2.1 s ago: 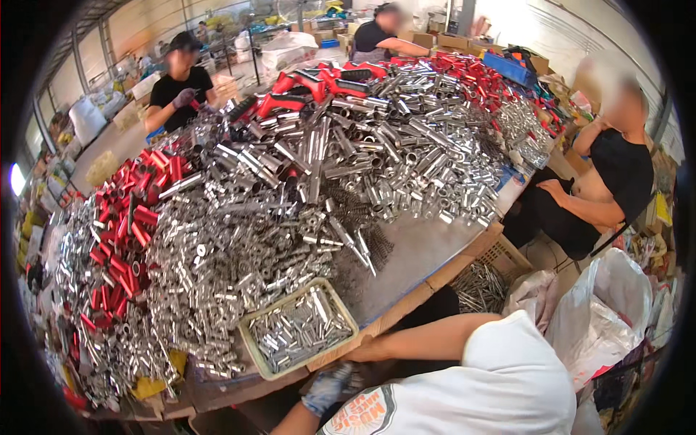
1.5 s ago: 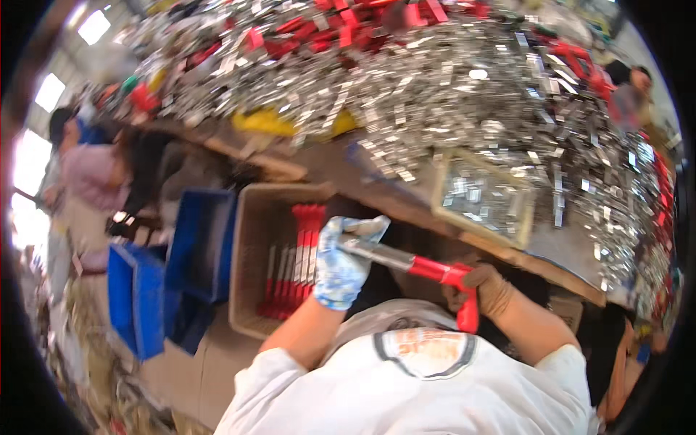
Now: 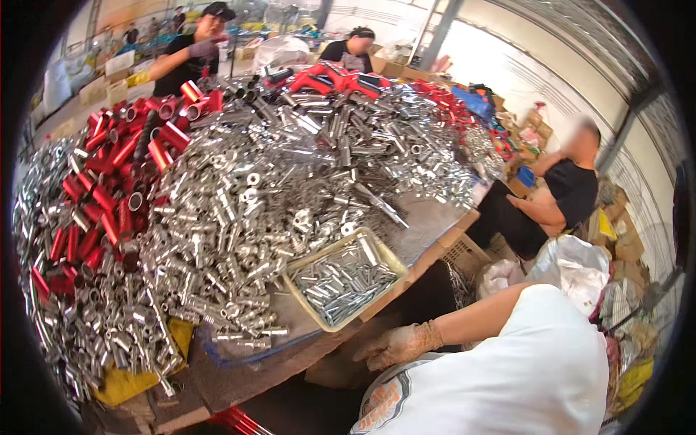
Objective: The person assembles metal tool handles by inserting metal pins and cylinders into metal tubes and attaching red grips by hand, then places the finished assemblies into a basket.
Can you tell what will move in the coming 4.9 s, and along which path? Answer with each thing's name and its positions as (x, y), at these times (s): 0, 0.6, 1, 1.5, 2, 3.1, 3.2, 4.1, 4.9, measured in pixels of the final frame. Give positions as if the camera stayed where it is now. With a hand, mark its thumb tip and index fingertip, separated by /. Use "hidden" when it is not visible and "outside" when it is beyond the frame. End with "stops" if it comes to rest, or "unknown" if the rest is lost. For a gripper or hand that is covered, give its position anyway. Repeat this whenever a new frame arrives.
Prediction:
narrow metal inner tube: hidden hidden hidden (426, 194) (434, 222) (399, 228) (400, 226) (399, 225) (422, 287)
small metal cylinder fitting: hidden hidden hidden hidden hidden hidden hidden (66, 195) (402, 289)
left hand: (292, 327)/(292, 326) (247, 397)/(239, 392) outside/(195, 432) (191, 277)/(174, 256) (335, 225)/(329, 206) (261, 235)/(250, 228) (192, 216)/(181, 215) (75, 195)/(69, 196) (416, 302)/(409, 279)
right hand: (370, 368)/(358, 361) (385, 266)/(362, 258) (369, 196)/(363, 185) (419, 205)/(414, 200) (438, 216)/(426, 229) (394, 243)/(387, 233) (395, 243)/(388, 232) (395, 242)/(392, 232) (441, 301)/(391, 266)

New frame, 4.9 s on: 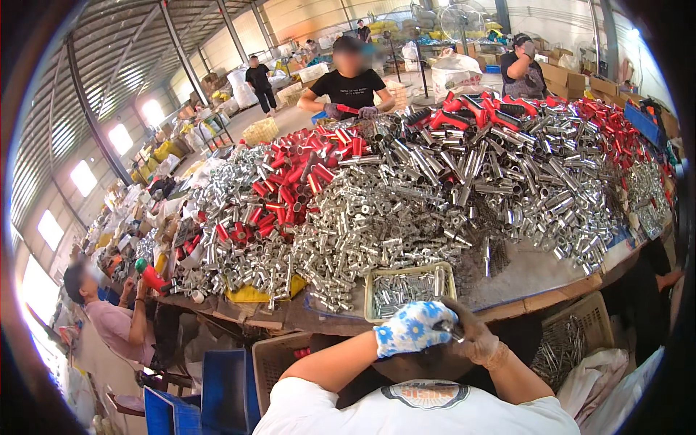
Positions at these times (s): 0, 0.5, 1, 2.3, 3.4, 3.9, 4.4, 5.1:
narrow metal inner tube: (454, 331) (543, 272) (528, 299) (491, 271) (476, 248) (471, 245) (452, 265) (470, 247)
small metal cylinder fitting: (442, 324) (534, 270) (521, 269) (484, 245) (476, 221) (472, 223) (436, 254) (473, 225)
left hand: (445, 340)/(455, 320) (420, 314)/(421, 295) (456, 278)/(445, 246) (428, 273)/(423, 256) (435, 274)/(429, 272) (420, 259)/(450, 274) (430, 267)/(421, 255) (446, 276)/(443, 271)
right hand: (453, 348)/(446, 303) (538, 280)/(538, 264) (530, 282)/(522, 280) (486, 277)/(483, 276) (460, 255)/(466, 249) (454, 258)/(460, 250) (449, 267)/(453, 257) (453, 259)/(458, 250)

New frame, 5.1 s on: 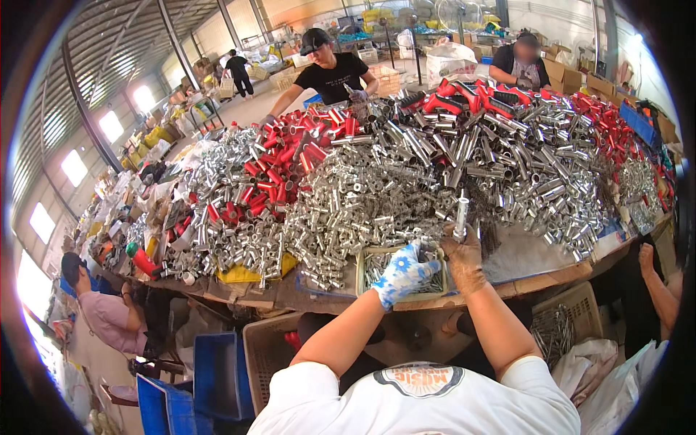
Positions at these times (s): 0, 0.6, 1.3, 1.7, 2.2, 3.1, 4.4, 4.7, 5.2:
narrow metal inner tube: (460, 225) (456, 226) (459, 227) (456, 228) (462, 229) (465, 227) (468, 295) (490, 266) (500, 253)
small metal cylinder fitting: (463, 203) (455, 205) (462, 209) (457, 212) (469, 210) (470, 213) (450, 294) (478, 255) (490, 239)
left hand: (436, 253)/(433, 249) (418, 253)/(418, 238) (436, 263)/(425, 233) (427, 262)/(432, 240) (419, 249)/(431, 247) (427, 264)/(438, 247) (454, 303)/(456, 289) (482, 265)/(485, 251) (456, 171)/(443, 159)
right hand: (442, 237)/(448, 228) (442, 234)/(440, 230) (446, 240)/(447, 233) (444, 238)/(443, 234) (447, 239)/(448, 231) (450, 237)/(450, 230) (465, 303)/(468, 274) (487, 279)/(484, 270) (500, 265)/(507, 255)

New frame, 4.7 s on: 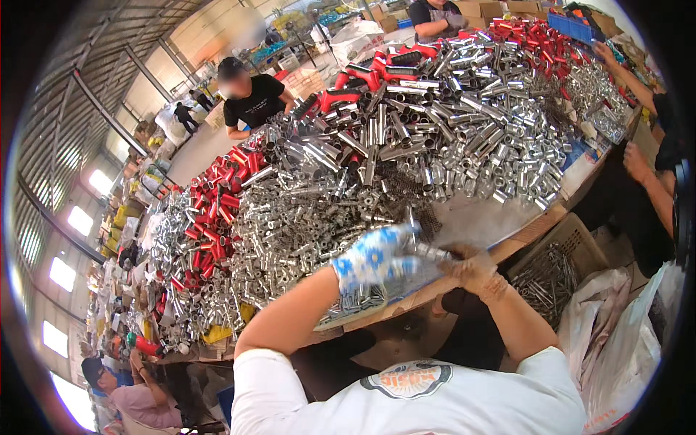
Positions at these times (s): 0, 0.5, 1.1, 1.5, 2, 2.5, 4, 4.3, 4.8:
narrow metal inner tube: (435, 254) (446, 234) (444, 241) (419, 316) hidden hidden hidden hidden hidden
small metal cylinder fitting: (416, 248) (429, 222) (425, 231) hidden hidden hidden hidden hidden hidden
wide chrome outer tube: hidden (359, 149) (370, 212) (373, 319) (356, 348) (379, 327) (374, 322) (386, 320) (384, 335)
left hand: (417, 262)/(421, 242) (376, 159)/(362, 152) (352, 202)/(349, 189) (346, 312)/(360, 305) (331, 327)/(347, 341) (321, 292)/(324, 283) (353, 324)/(353, 321) (368, 326)/(368, 323) (371, 351)/(372, 328)
right hand: (435, 270)/(431, 260) (450, 247)/(456, 233) (450, 253)/(450, 244) (405, 330)/(410, 305) (373, 362)/(369, 306) (391, 341)/(392, 322) (381, 335)/(380, 313) (386, 331)/(384, 309) (397, 339)/(380, 309)

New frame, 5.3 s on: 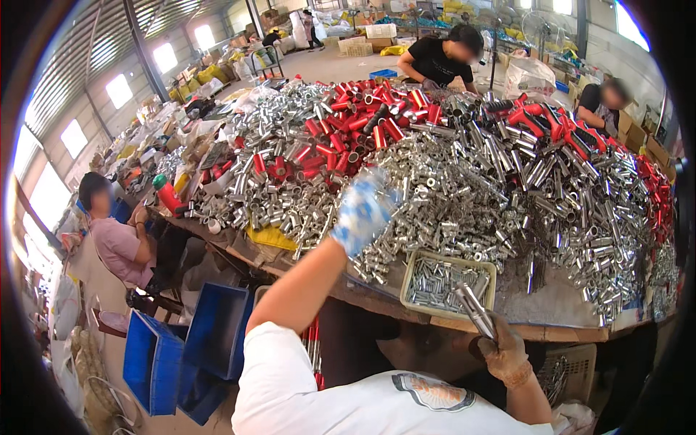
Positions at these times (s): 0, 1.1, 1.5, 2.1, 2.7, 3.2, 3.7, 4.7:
wide chrome outer tube: (476, 312) (455, 327) (451, 321) (430, 325) (436, 320) hidden hidden hidden
red cylindrical sleeve: hidden (448, 298) (454, 283) (452, 309) (458, 309) (462, 315) (420, 282) (446, 291)
dark coil spring: hidden hidden hidden (533, 281) (579, 275) (496, 310) hidden hidden
left hand: (391, 193)/(384, 176) (452, 302)/(457, 281) (459, 316)/(466, 296) (452, 333)/(452, 321) (457, 329)/(449, 315) (455, 326)/(452, 311) (429, 303)/(428, 297) (450, 307)/(444, 291)
right hand: (482, 339)/(488, 313) (450, 342)/(442, 330) (442, 343)/(433, 336) (533, 286)/(539, 280) (575, 273)/(575, 266) (485, 327)/(497, 285) (521, 159)/(533, 143) (551, 281)/(540, 254)

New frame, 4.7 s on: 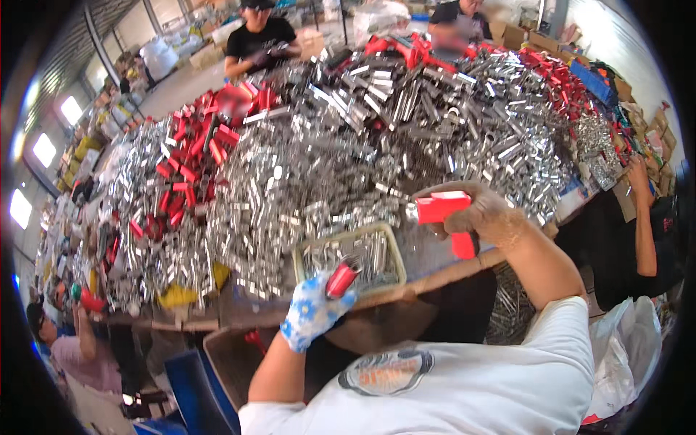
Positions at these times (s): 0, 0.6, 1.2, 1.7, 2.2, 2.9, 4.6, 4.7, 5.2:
wide chrome outer tube: hidden hidden (312, 312) (286, 308) (297, 306) (310, 303) (277, 261) (273, 275) (323, 365)
red cylindrical sleeve: (341, 279) (384, 354) (353, 306) (345, 300) (353, 322) (355, 303) (322, 300) (304, 321) (305, 383)
red pistol grip: (449, 215) (435, 305) (413, 312) (405, 302) (403, 317) (409, 314) (361, 330) (330, 350) (304, 395)
left hand: (353, 293)/(339, 280) (375, 385)/(373, 378) (327, 311)/(325, 301) (318, 303)/(315, 293) (337, 334)/(331, 320) (333, 307)/(325, 299) (254, 258)/(267, 231) (234, 257)/(268, 233) (336, 350)/(346, 355)
right hand: (447, 229)/(422, 200) (431, 343)/(411, 344) (396, 321)/(380, 306) (399, 322)/(379, 291) (402, 323)/(378, 311) (405, 329)/(387, 308) (356, 347)/(338, 311) (339, 356)/(322, 313) (383, 228)/(379, 218)

